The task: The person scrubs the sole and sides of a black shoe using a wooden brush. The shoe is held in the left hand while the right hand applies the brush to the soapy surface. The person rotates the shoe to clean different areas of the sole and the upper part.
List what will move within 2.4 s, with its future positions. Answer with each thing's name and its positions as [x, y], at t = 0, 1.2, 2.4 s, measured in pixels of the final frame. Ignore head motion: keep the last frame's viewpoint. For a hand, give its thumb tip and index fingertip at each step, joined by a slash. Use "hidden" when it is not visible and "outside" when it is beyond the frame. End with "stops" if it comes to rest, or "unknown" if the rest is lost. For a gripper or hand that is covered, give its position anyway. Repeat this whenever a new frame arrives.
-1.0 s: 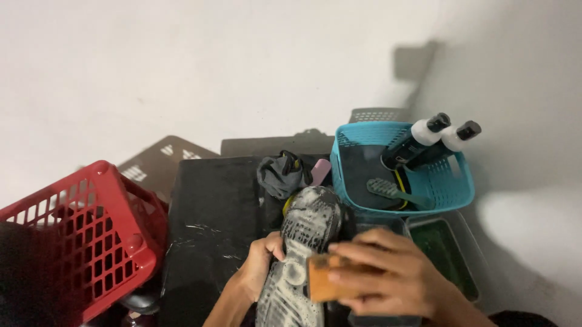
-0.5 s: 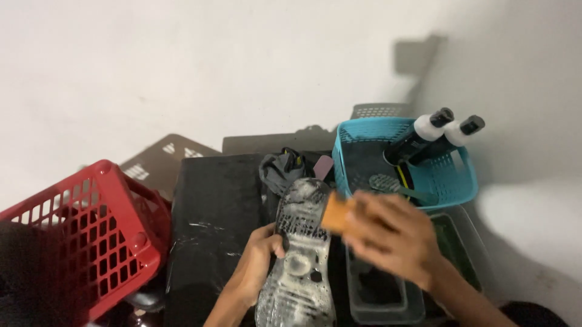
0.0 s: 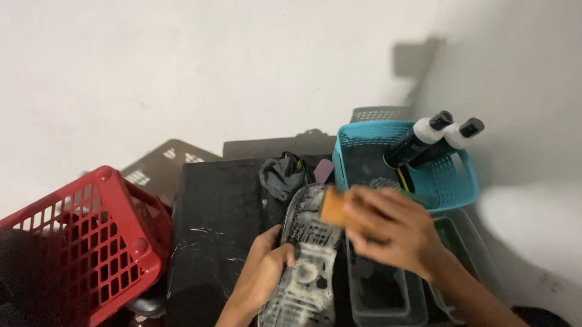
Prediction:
wooden scrub brush: [348, 212] [343, 190] [365, 222]
left hand: [293, 256]/[286, 248] [310, 250]/[315, 242] [289, 251]/[276, 248]
right hand: [353, 230]/[351, 208] [348, 216]/[345, 186] [364, 235]/[369, 212]

